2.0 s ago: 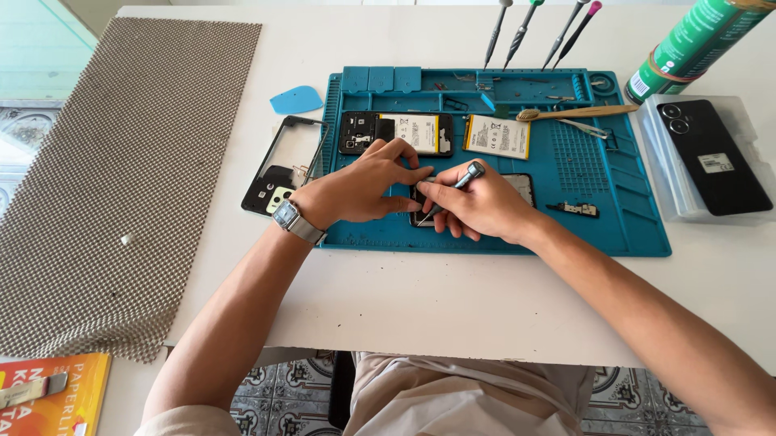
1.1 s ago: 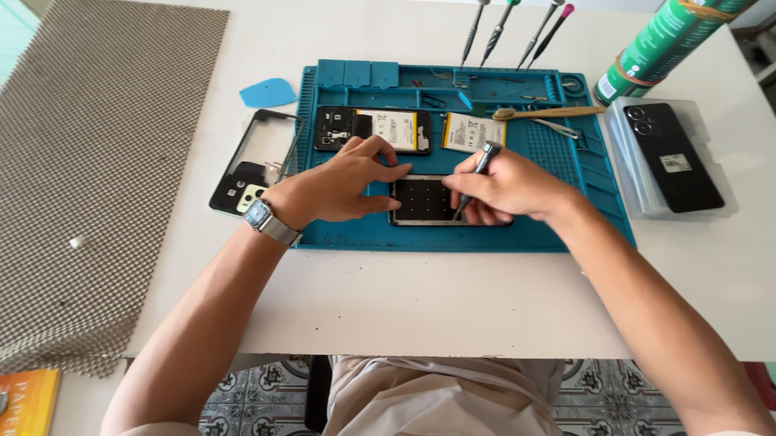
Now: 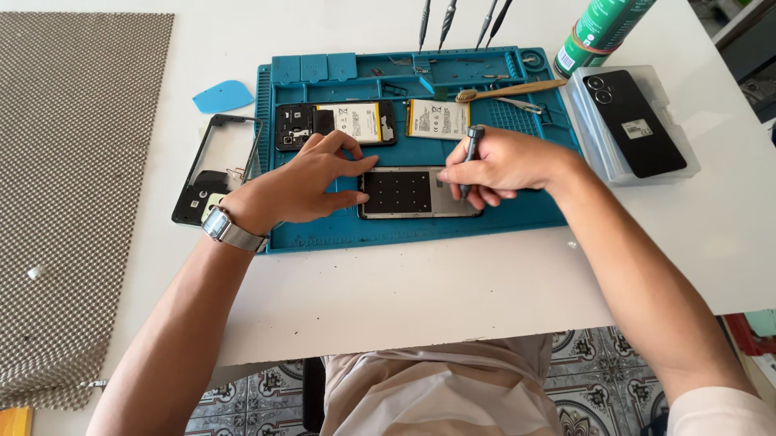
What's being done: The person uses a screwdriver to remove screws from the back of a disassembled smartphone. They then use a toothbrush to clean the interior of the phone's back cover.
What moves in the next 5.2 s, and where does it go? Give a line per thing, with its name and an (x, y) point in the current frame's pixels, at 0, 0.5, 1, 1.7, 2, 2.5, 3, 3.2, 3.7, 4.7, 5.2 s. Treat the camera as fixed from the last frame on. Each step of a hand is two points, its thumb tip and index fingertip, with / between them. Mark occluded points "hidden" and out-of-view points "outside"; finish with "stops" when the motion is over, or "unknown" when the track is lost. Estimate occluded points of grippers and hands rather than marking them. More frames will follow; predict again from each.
black and silver phone frame: (420, 193) (419, 193) (415, 173) (380, 168) (363, 200) (374, 216) (376, 217) (377, 216) (399, 192) (401, 207) (397, 207)
grey metal precision screwdriver: (469, 161) (481, 165) (518, 100) (473, 144) (434, 173) (428, 179) (428, 181) (426, 184) (428, 189) stops
left hand: (364, 204)/(377, 162) (371, 219)/(369, 160) (378, 211)/(372, 134) (330, 151)/(362, 112) (294, 109)/(381, 133) (324, 126)/(402, 153) (320, 126)/(396, 148) (329, 125)/(399, 152) (364, 175)/(378, 127) (330, 148)/(387, 133) (329, 150)/(385, 131)
right hand: (440, 176)/(461, 199) (456, 181)/(477, 204) (483, 98)/(475, 115) (443, 127)/(430, 121) (410, 170)/(407, 139) (408, 174)/(400, 148) (405, 177)/(398, 150) (404, 179)/(398, 149) (404, 179)/(398, 146) (395, 189)/(389, 155) (396, 187)/(390, 148)

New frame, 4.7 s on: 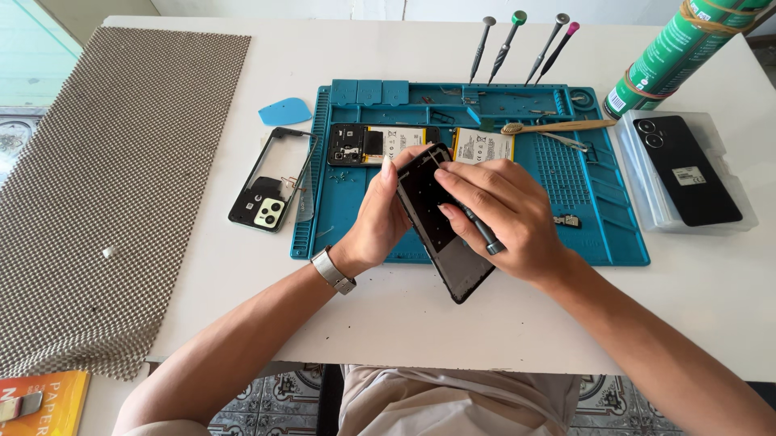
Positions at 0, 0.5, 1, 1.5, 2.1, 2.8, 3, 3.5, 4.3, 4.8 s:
black and silver phone frame: (446, 224) (443, 224) (451, 219) (452, 221) (450, 221) (442, 197) (434, 187) (430, 184) (429, 187) (413, 188)
grey metal precision screwdriver: (473, 218) (474, 214) (481, 211) (479, 217) (480, 215) (487, 197) (489, 193) (505, 186) (514, 181) (506, 185)
left hand: (388, 163)/(439, 153) (387, 165)/(437, 151) (396, 173)/(441, 149) (392, 173)/(443, 149) (389, 168)/(442, 147) (416, 195)/(431, 135) (406, 177)/(419, 126) (398, 165)/(412, 123) (388, 158)/(411, 131) (349, 136)/(389, 142)
right hand: (443, 207)/(442, 174) (445, 204)/(444, 168) (452, 196)/(452, 160) (445, 201)/(451, 163) (447, 197)/(446, 162) (461, 181)/(454, 154) (462, 178)/(455, 163) (480, 187)/(466, 183) (486, 182)/(480, 188) (489, 191)/(470, 185)

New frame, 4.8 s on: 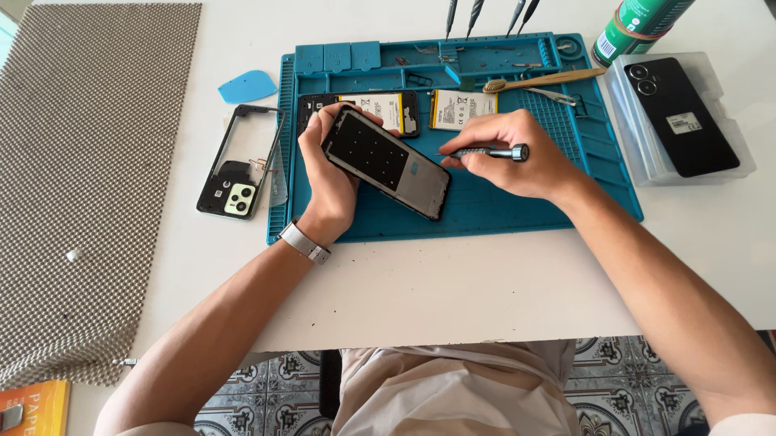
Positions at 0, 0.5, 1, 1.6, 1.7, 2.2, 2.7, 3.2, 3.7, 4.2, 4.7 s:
black and silver phone frame: (387, 163) (387, 165) (388, 167) (389, 166) (389, 166) (391, 165) (395, 161) (405, 182) (406, 117) (379, 64) (429, 166)
grey metal precision screwdriver: (486, 153) (484, 157) (485, 159) (491, 160) (494, 155) (503, 150) (513, 131) (513, 133) (548, 91) (427, 205) (556, 90)
left hand: (311, 111)/(357, 115) (312, 112)/(359, 119) (312, 114)/(360, 119) (314, 117)/(359, 120) (315, 117)/(361, 119) (329, 129)/(361, 117) (395, 202)/(366, 108) (401, 212)/(367, 155) (391, 153)/(361, 122) (366, 121)/(330, 86) (425, 201)/(391, 143)
right hand: (469, 161)/(448, 155) (463, 167)/(445, 160) (464, 164)/(444, 161) (472, 161)/(456, 169) (473, 151)/(455, 169) (486, 142)/(465, 165) (496, 110)/(474, 134) (489, 106)/(474, 134) (563, 60)/(506, 71) (412, 209)/(410, 212) (574, 56)/(527, 95)

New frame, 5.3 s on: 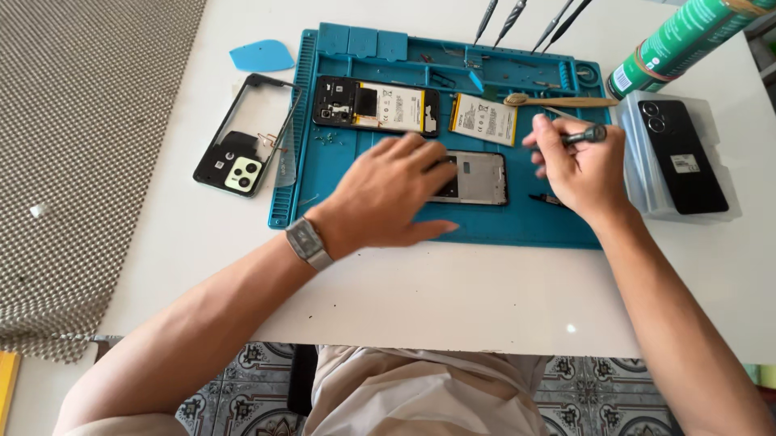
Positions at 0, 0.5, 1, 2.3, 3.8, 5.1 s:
black and silver phone frame: (446, 177) (443, 173) (443, 172) (454, 165) (465, 167) (465, 167)
grey metal precision screwdriver: (570, 138) (547, 146) (541, 150) (544, 166) (540, 174) (538, 170)
left hand: (455, 230)/(449, 168) (463, 241)/(446, 191) (466, 239)/(446, 190) (452, 181)/(444, 106) (464, 209)/(456, 123) (461, 209)/(453, 125)
right hand: (533, 123)/(524, 144) (515, 129)/(510, 146) (508, 134)/(510, 148) (514, 148)/(505, 163) (507, 162)/(502, 184) (503, 175)/(502, 202)

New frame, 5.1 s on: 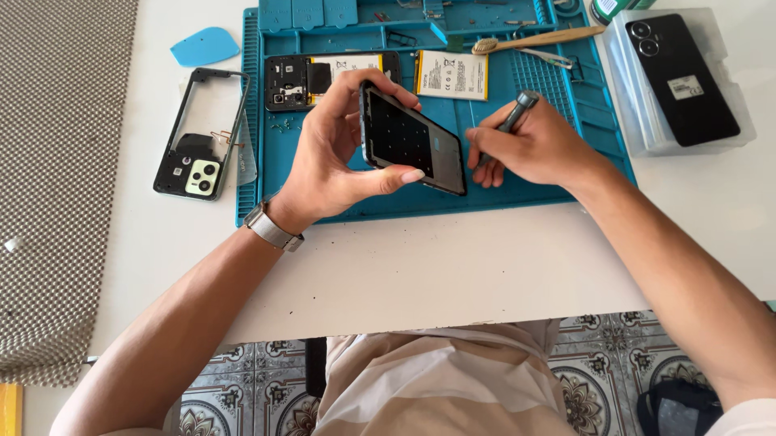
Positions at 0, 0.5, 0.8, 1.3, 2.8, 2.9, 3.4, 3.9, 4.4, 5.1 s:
grey metal precision screwdriver: (506, 127) (503, 143) (502, 145) (515, 115) (508, 132) (505, 130) (503, 141) (503, 141) (511, 131) (539, 132)
left hand: (415, 184)/(394, 96) (411, 181)/(392, 93) (409, 182)/(393, 93) (410, 183)/(391, 88) (411, 182)/(388, 95) (411, 183)/(390, 89) (409, 185)/(390, 86) (405, 183)/(391, 82) (388, 188)/(390, 90) (385, 165)/(385, 95)
right hand: (470, 139)/(474, 167) (467, 148)/(473, 175) (471, 147)/(475, 173) (483, 108)/(474, 131) (473, 140)/(475, 167) (473, 139)/(475, 165) (469, 144)/(467, 166) (467, 148)/(469, 171) (487, 133)/(467, 135) (512, 108)/(501, 147)

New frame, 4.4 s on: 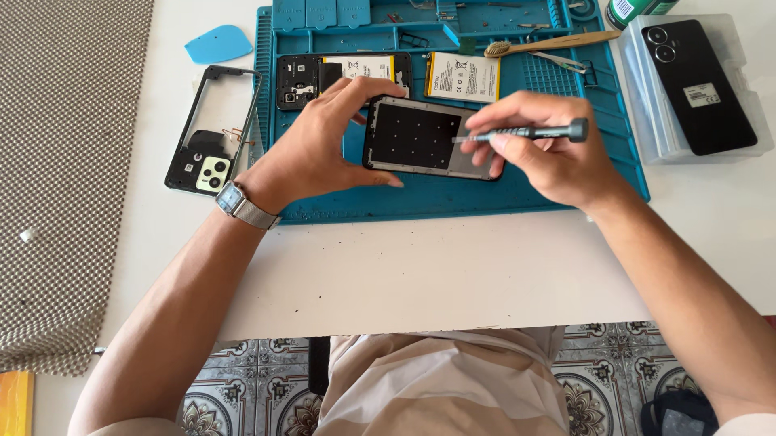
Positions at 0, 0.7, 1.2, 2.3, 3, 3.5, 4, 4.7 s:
black and silver phone frame: (434, 139) (435, 140) (446, 123) (425, 132) (417, 158) (419, 162) (428, 161) (439, 160)
grey metal precision screwdriver: (524, 133) (553, 135) (462, 179) (551, 123) (418, 96) (403, 107) (494, 120) (540, 118)
left hand: (397, 188)/(403, 89) (394, 164)/(397, 94) (402, 167)/(397, 94) (391, 175)/(381, 91) (433, 242)/(368, 181) (450, 274)/(393, 162) (450, 264)/(399, 169) (442, 224)/(418, 164)
right hand: (499, 135)/(479, 136) (526, 110)/(513, 149) (445, 187)/(431, 167) (527, 132)/(514, 123) (397, 102)/(390, 103) (388, 114)/(381, 113) (472, 115)/(466, 123) (514, 115)/(525, 129)

